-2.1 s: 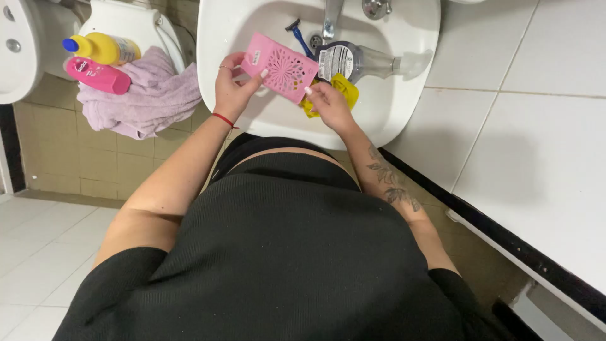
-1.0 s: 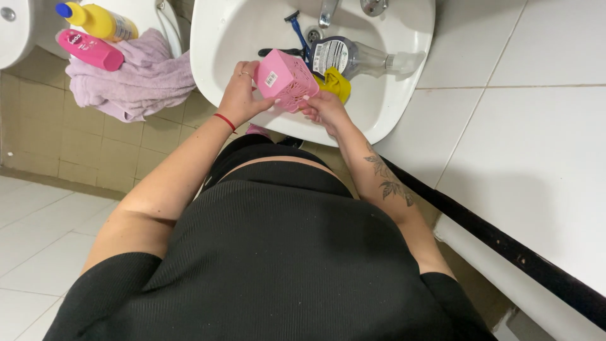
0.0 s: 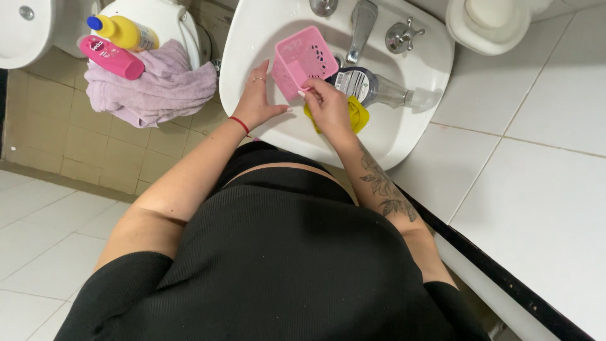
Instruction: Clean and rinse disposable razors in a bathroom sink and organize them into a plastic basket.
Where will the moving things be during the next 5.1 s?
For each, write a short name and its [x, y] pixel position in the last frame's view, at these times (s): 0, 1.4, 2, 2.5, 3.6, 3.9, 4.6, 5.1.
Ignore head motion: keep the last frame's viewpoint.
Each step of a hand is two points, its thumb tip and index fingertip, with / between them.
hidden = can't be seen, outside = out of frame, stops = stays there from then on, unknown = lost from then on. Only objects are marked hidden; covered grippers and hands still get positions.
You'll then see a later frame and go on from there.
pink plastic basket: [304, 63] outside outside outside stops
left hand: [289, 110]/[266, 61] [287, 35]/[266, 4] [277, 17]/outside [279, 24]/outside [282, 57]/[277, 45] [283, 53]/[280, 41] [296, 65]/[296, 58] [335, 64]/[342, 59]
right hand: [306, 94]/[302, 87] [306, 66]/[308, 40] [316, 76]/[318, 57] [327, 77]/[328, 65] [320, 9]/outside outside [390, 46]/[414, 33] [411, 56]/[408, 21]

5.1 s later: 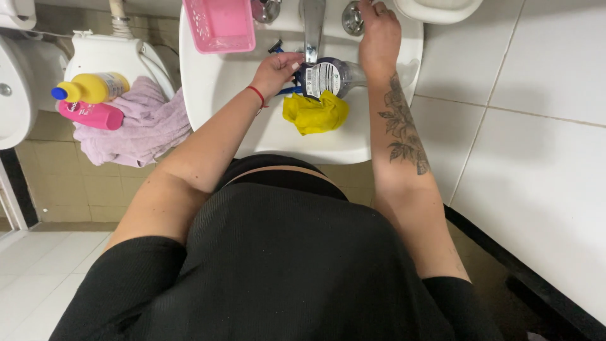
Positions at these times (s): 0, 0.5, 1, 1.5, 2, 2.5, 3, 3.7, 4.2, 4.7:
black razor: [268, 84] [268, 84] [268, 84] [268, 84] [282, 77] [305, 68] [299, 67] [310, 82] [309, 82] [288, 100]
left hand: [298, 64]/[305, 56] [299, 68]/[308, 58] [263, 92]/[269, 87] [245, 100]/[250, 97] [263, 82]/[267, 74] [304, 75]/[302, 62] [293, 60]/[294, 52] [297, 53]/[302, 50] [270, 83]/[270, 83] [251, 105]/[262, 91]
right hand: [374, 34]/outside [373, 48]/[349, 37] [302, 69]/[301, 63] [283, 88]/[271, 71] [284, 96]/[277, 89] [300, 90]/[296, 87] [295, 78]/[298, 68] [308, 82]/[303, 79] [308, 91]/[310, 78] [301, 106]/[295, 91]

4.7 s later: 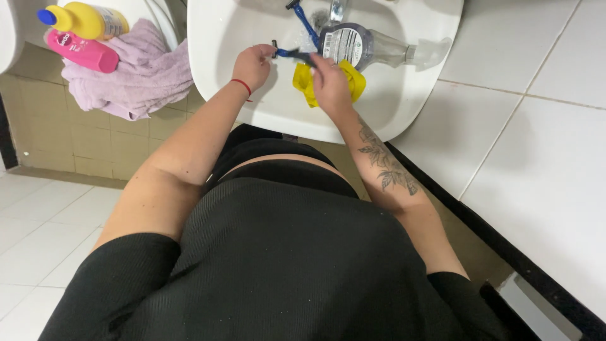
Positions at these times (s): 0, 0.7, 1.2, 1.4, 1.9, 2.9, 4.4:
black razor: [305, 57] [295, 64] [335, 41] [333, 34] [330, 39] [308, 56] [321, 35]
left hand: [261, 63]/[274, 49] [251, 62]/[260, 51] [293, 50]/[287, 28] [323, 23]/[327, 15] [318, 25]/[318, 20] [292, 98]/[297, 99] [307, 12]/[309, 14]
right hand: [316, 70]/[312, 52] [311, 81]/[299, 56] [335, 51]/[337, 41] [332, 51]/[336, 39] [321, 47]/[323, 45] [310, 43]/[311, 37] [322, 37]/[329, 31]

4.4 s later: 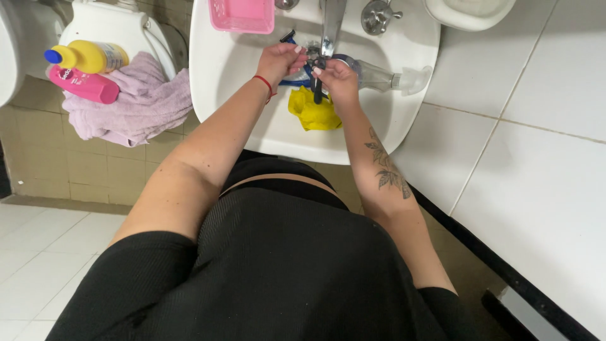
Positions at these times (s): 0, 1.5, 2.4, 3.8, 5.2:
black razor: [317, 76] [285, 80] [290, 79] [307, 65] [303, 60]
yellow cloth: [314, 110] [314, 110] [314, 110] [314, 110] [325, 90]
left hand: [301, 50]/[304, 50] [277, 83]/[291, 63] [275, 77]/[299, 65] [298, 78]/[308, 76] [301, 69]/[307, 60]
right hand: [315, 70]/[322, 64] [287, 96]/[288, 68] [298, 83]/[302, 81] [319, 62]/[318, 57] [333, 80]/[343, 88]

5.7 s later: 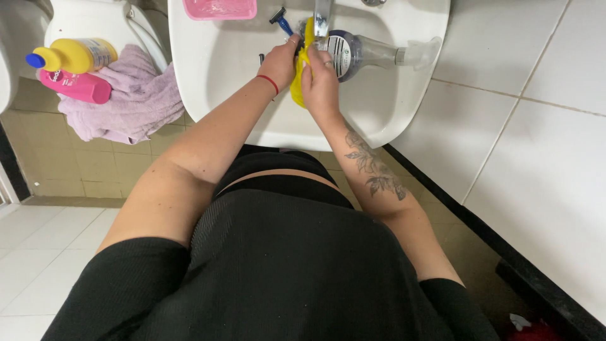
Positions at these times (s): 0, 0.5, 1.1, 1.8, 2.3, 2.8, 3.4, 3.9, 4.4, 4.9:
black razor: [297, 44] [295, 44] [295, 46] [296, 48] [293, 34] [306, 52] [322, 59] stops
yellow cloth: [302, 72] [315, 70] [301, 77] [303, 77] [310, 95] stops
left hand: [295, 60]/[299, 44] [293, 53]/[295, 46] [299, 51]/[299, 41] [297, 56]/[299, 43] [295, 40]/[304, 37] [306, 50]/[299, 47] [319, 36]/[309, 43] [303, 26]/[304, 24] [297, 22]/[307, 27] [288, 12]/[312, 25]
right hand: [308, 64]/[308, 43] [333, 53]/[343, 32] [309, 78]/[303, 53] [309, 61]/[309, 34] [330, 69]/[332, 58] [301, 69]/[306, 53] [312, 67]/[315, 67] [312, 65]/[310, 66] [322, 71]/[325, 66] [315, 70]/[324, 62]

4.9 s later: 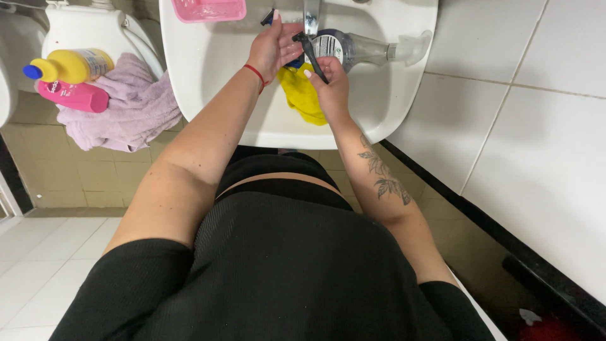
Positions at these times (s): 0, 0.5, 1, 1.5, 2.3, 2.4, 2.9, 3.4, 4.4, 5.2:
black razor: [312, 58] [274, 82] [276, 99] [312, 53] [314, 66] [311, 66] [312, 71] [312, 85] [315, 82] [315, 81]
left hand: [278, 15]/[302, 27] [245, 39]/[261, 48] [222, 33]/[260, 37] [251, 25]/[277, 26] [304, 29]/[300, 28] [297, 27]/[295, 27] [276, 38]/[283, 43] [266, 81]/[266, 84] [316, 69]/[306, 72] [313, 64]/[307, 72]
right hand: [307, 71]/[315, 63] [291, 99]/[281, 76] [299, 114]/[281, 93] [318, 63]/[311, 56] [318, 70]/[308, 68] [316, 70]/[307, 68] [316, 74]/[313, 72] [316, 90]/[306, 84] [318, 84]/[312, 77] [318, 83]/[309, 77]

